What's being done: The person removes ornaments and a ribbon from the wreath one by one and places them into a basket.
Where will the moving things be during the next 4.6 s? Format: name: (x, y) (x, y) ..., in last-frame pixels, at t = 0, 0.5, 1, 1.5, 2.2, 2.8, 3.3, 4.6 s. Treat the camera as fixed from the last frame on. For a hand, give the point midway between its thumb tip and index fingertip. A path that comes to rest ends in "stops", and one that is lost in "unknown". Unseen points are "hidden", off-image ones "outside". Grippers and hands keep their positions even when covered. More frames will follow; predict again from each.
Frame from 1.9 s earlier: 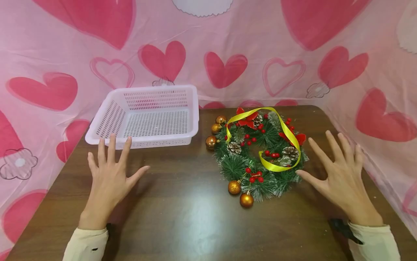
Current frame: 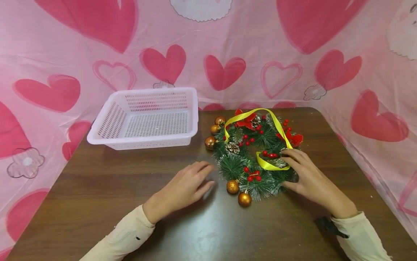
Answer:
smooth gold ball ornament: (244, 199) (244, 199) (240, 196) (239, 192) (239, 193) (240, 193) (240, 191) (231, 173)
left hand: (215, 176) (234, 196) (240, 198) (242, 202) (241, 202) (243, 197) (242, 196) (234, 176)

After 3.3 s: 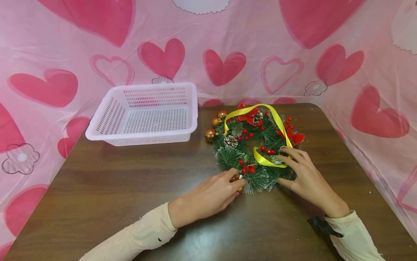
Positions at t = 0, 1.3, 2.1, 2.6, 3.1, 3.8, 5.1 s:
smooth gold ball ornament: (240, 188) (231, 169) (199, 136) (190, 122) (183, 112) (174, 110) (170, 121)
left hand: (242, 192) (234, 172) (204, 140) (192, 123) (185, 113) (175, 109) (171, 121)

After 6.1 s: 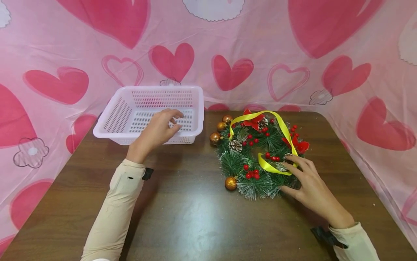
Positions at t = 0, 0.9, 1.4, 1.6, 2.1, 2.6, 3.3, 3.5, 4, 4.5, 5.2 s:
textured gold ball ornament: (231, 183) (231, 183) (231, 183) (231, 183) (231, 183) (231, 183) (232, 185) (232, 186) (232, 185) (233, 179) (238, 171)
left hand: (181, 121) (193, 125) (207, 136) (213, 141) (229, 164) (233, 181) (233, 189) (234, 189) (234, 187) (233, 183) (240, 172)

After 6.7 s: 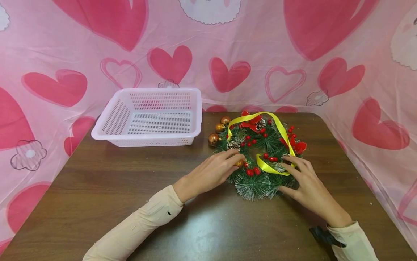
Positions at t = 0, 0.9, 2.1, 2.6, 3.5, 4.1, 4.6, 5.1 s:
textured gold ball ornament: (239, 162) (238, 159) (230, 147) (221, 137) (193, 116) (181, 112) (178, 117) (177, 120)
left hand: (243, 166) (241, 162) (232, 149) (223, 140) (195, 117) (182, 113) (179, 117) (178, 120)

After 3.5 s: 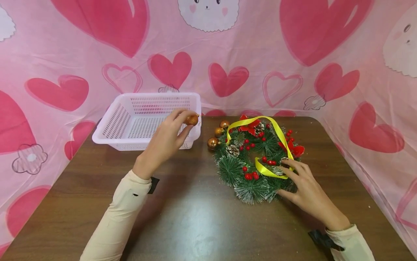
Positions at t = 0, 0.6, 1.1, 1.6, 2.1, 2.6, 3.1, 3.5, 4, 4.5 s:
textured gold ball ornament: (192, 120) (180, 116) (178, 120) (177, 124) (177, 136) hidden hidden hidden hidden hidden
left hand: (194, 121) (182, 117) (179, 120) (178, 124) (174, 123) (181, 124) (207, 138) (218, 148) (217, 147) (215, 147)

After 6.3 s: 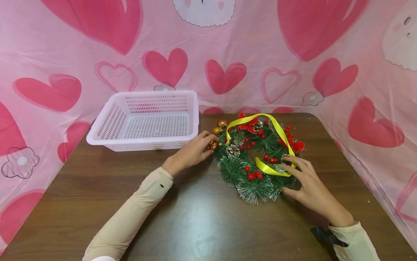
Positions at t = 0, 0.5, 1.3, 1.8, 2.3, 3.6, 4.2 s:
shiny copper ball ornament: (213, 145) (214, 145) (217, 143) (217, 142) (215, 140) (208, 129) (202, 124)
left hand: (216, 146) (217, 146) (219, 143) (219, 143) (217, 141) (210, 130) (203, 125)

